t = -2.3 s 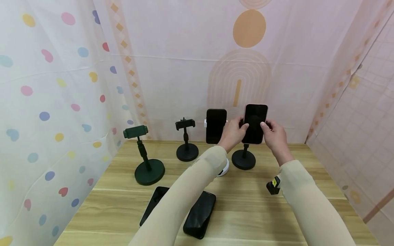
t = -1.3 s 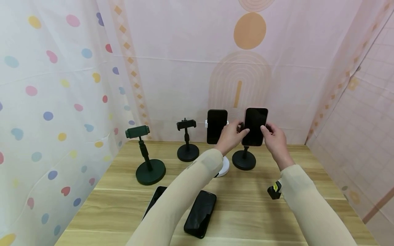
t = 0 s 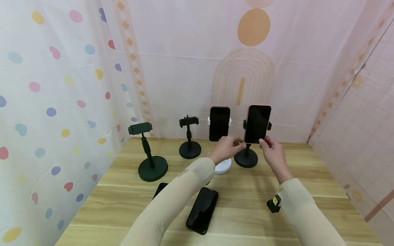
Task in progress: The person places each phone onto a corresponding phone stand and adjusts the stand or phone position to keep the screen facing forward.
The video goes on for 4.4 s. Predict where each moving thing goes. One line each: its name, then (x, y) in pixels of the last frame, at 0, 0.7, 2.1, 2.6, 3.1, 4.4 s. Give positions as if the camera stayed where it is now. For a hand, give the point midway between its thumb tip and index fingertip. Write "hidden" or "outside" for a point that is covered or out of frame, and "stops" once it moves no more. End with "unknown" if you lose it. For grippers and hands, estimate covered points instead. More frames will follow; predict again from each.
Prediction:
left hand: (235, 144) (228, 149) (205, 166) (195, 159) (183, 148) (182, 122)
right hand: (251, 137) (248, 147) (231, 178) (229, 183) (231, 189) (231, 189)

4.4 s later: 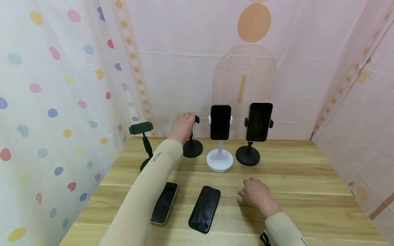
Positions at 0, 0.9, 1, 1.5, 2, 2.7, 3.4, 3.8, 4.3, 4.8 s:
left hand: (183, 121) (181, 127) (181, 127) (185, 127) (184, 127) (189, 127) (184, 128) (184, 127) stops
right hand: (233, 188) (230, 188) (230, 188) (230, 188) (229, 190) (229, 189) (227, 190) (228, 190) (226, 191) (219, 197)

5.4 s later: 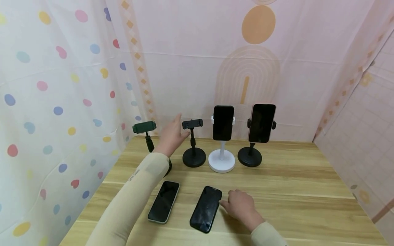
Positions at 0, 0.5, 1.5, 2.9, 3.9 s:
black phone: (206, 209) (206, 209) (203, 207) (212, 193) (210, 180)
left hand: (177, 124) (174, 162) stops
right hand: (216, 201) (206, 210) (196, 204) (208, 198) (205, 182)

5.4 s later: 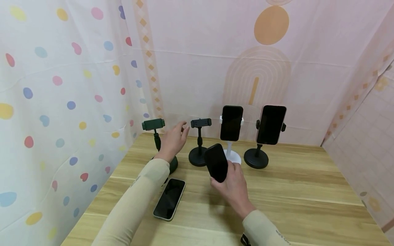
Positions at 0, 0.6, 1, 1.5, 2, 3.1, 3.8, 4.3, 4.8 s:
black phone: (217, 165) (215, 160) (215, 155) (212, 147) (207, 135) (203, 124) stops
left hand: (180, 125) (184, 121) (186, 121) (188, 125) (188, 127) (187, 130) (189, 130) (187, 130) (189, 126)
right hand: (209, 169) (207, 164) (206, 159) (202, 152) (198, 141) (195, 132) stops

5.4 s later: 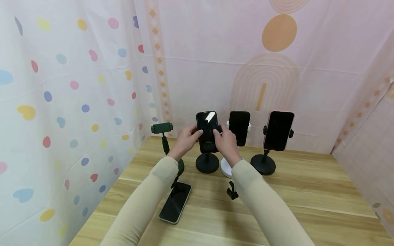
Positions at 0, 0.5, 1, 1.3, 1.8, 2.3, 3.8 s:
left hand: (194, 130) (195, 130) (195, 131) (195, 131) (195, 130) (195, 131) (193, 150)
right hand: (207, 127) (206, 127) (206, 129) (207, 128) (207, 129) (207, 130) (218, 160)

